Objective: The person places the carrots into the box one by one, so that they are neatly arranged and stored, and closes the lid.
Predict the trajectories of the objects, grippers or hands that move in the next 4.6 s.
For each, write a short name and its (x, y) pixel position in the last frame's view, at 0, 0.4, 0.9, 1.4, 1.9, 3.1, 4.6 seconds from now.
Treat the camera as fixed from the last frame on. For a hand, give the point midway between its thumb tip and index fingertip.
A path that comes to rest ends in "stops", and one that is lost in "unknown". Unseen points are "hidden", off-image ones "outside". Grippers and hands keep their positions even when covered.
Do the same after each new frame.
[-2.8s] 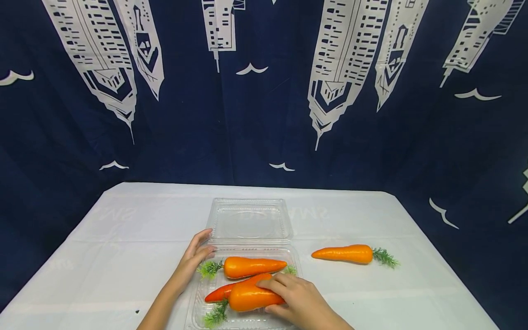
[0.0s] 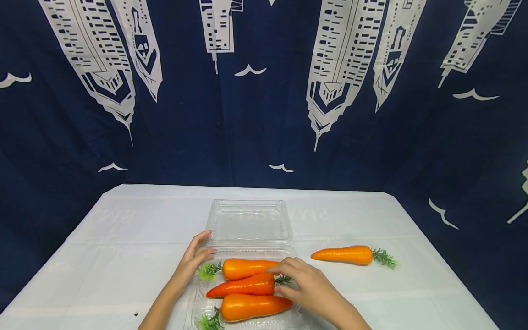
long orange carrot: (346, 255) (346, 255) (346, 255) (346, 255) (345, 254) (343, 251) (335, 237)
right hand: (276, 281) (295, 259) (322, 240) (346, 238) (355, 245) (354, 251) (347, 238)

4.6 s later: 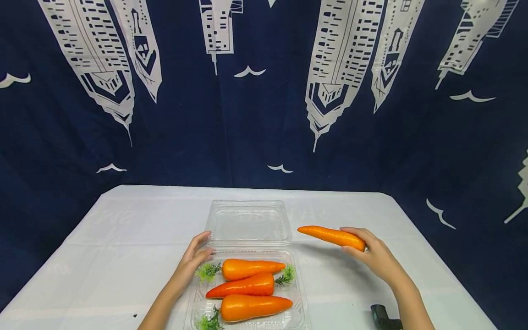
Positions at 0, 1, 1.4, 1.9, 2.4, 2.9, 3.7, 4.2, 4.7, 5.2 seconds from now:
long orange carrot: (334, 237) (324, 241) (314, 249) (298, 267) (277, 289) (260, 312) (252, 318) (256, 318) (247, 319) (247, 319)
right hand: (346, 238) (336, 242) (328, 250) (312, 267) (290, 288) (273, 312) (265, 321) (278, 316) (277, 316) (269, 323)

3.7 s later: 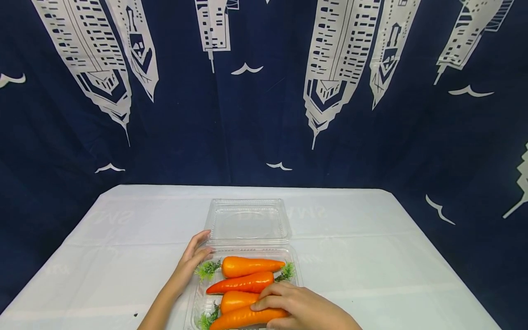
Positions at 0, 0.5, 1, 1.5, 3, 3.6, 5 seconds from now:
right hand: (265, 319) (277, 313) (276, 313) (268, 320) (267, 314) (287, 263) (294, 225)

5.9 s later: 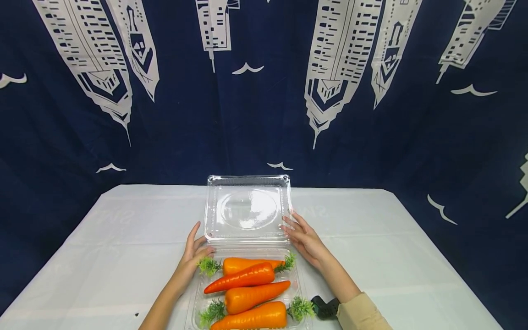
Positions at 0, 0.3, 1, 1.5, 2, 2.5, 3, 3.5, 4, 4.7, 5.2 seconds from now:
clear plastic box with hinged lid: (249, 254) (248, 251) (249, 264) (249, 277) (248, 281) (248, 284) stops
left hand: (210, 235) (211, 234) (206, 231) (206, 232) (207, 233) (212, 237) (214, 240) (216, 242) (217, 243) (216, 243) (209, 242)
right hand: (294, 220) (297, 215) (310, 229) (312, 246) (313, 258) (309, 269) (306, 274) (307, 273) (311, 284) (312, 295) (310, 292)

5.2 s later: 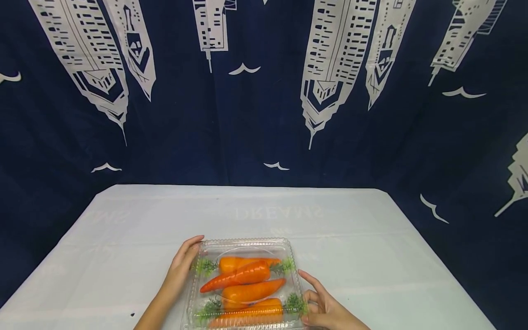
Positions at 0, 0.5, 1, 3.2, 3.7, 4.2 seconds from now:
left hand: (206, 241) (194, 254) (197, 282) (195, 309) unknown

